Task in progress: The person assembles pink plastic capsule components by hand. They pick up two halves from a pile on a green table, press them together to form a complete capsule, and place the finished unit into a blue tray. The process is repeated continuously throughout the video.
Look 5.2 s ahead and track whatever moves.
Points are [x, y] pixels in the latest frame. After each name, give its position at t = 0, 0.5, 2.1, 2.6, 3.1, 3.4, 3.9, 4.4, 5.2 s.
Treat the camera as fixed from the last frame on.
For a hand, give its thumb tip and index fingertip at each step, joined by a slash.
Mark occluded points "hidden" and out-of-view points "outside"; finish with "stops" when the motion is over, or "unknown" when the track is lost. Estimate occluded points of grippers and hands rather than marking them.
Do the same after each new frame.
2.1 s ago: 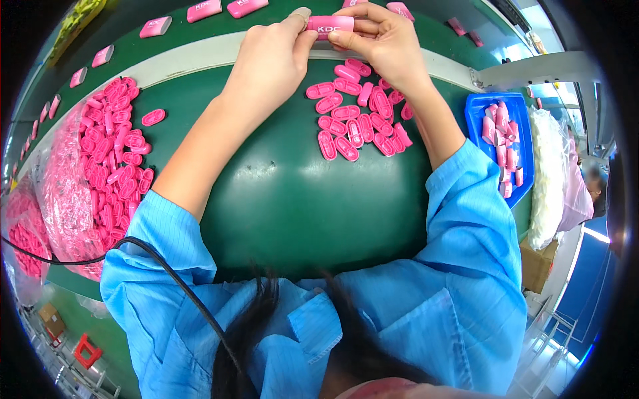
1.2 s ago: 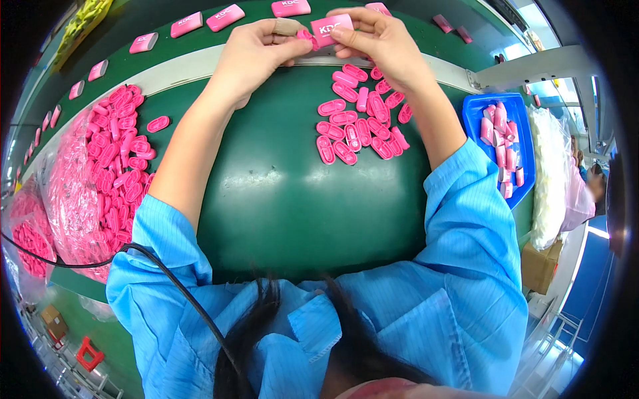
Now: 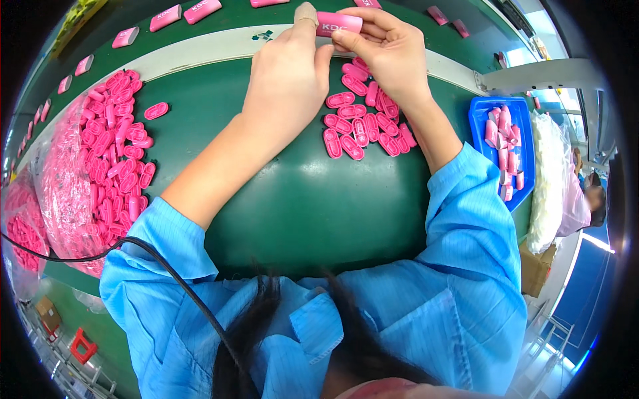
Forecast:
pink KDC capsule shell: [338, 24] outside stops
pink KDC capsule shell: [367, 3] outside [341, 31] outside stops
pink KDC capsule shell: [436, 15] [436, 15] [436, 15] [409, 10] [391, 8] [386, 19] [377, 18] [376, 15] outside
pink KDC capsule shell: [460, 28] [460, 28] [460, 28] [460, 28] [460, 28] [460, 28] [460, 28] [460, 28] outside
pink oval end cap: [339, 100] hidden [318, 30] hidden hidden hidden hidden hidden hidden
pink oval end cap: [354, 85] [354, 85] [354, 85] [355, 72] [346, 67] [321, 26] [333, 17] [334, 16] hidden
left hand: [326, 47]/[309, 9] [341, 97]/[337, 82] [325, 45]/[320, 17] [364, 84]/[334, 79] [344, 75]/[335, 61] [326, 37]/[324, 21] [332, 27]/[330, 8] [334, 31]/[327, 12] [346, 84]/[354, 71]
right hand: [338, 33]/[340, 13] outside [347, 38]/[346, 19] outside [385, 14]/[388, 6] [362, 20]/[357, 20] [351, 31]/[346, 22] [353, 32]/[350, 18] outside

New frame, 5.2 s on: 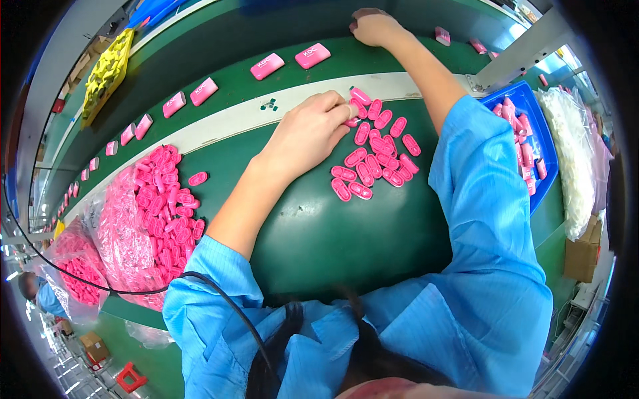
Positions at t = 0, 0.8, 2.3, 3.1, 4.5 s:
pink KDC capsule shell: [354, 26] [351, 73] [338, 53] stops
pink KDC capsule shell: [442, 36] [442, 36] [377, 53] [344, 76] [348, 45]
pink oval end cap: [350, 121] [328, 70] [315, 54] stops
pink oval end cap: [360, 96] [360, 96] hidden [331, 77] hidden
left hand: [346, 129]/[350, 115] [330, 77]/[326, 66] [344, 95]/[339, 88] [329, 80]/[325, 68] [255, 65]/[243, 46]
right hand: [354, 24]/[357, 14] [351, 72]/[344, 65] [373, 51]/[371, 42] [347, 78]/[341, 67] [346, 36]/[359, 30]

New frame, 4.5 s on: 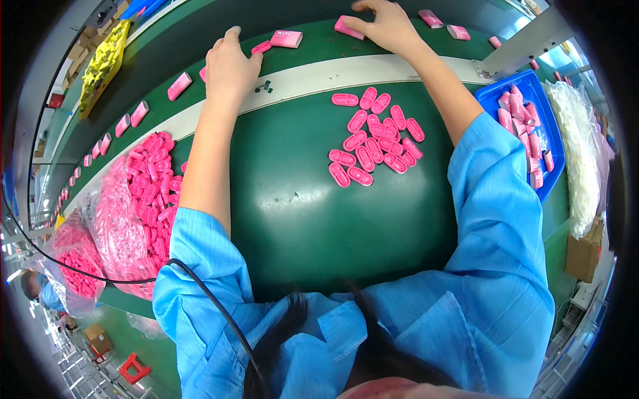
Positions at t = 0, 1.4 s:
pink KDC capsule shell: [287, 39] [338, 57]
pink KDC capsule shell: [349, 27] [323, 30]
pink oval end cap: [262, 47] [317, 55]
left hand: [253, 48]/[240, 30] [321, 65]/[313, 45]
right hand: [348, 17]/[361, 12] [342, 60]/[338, 47]

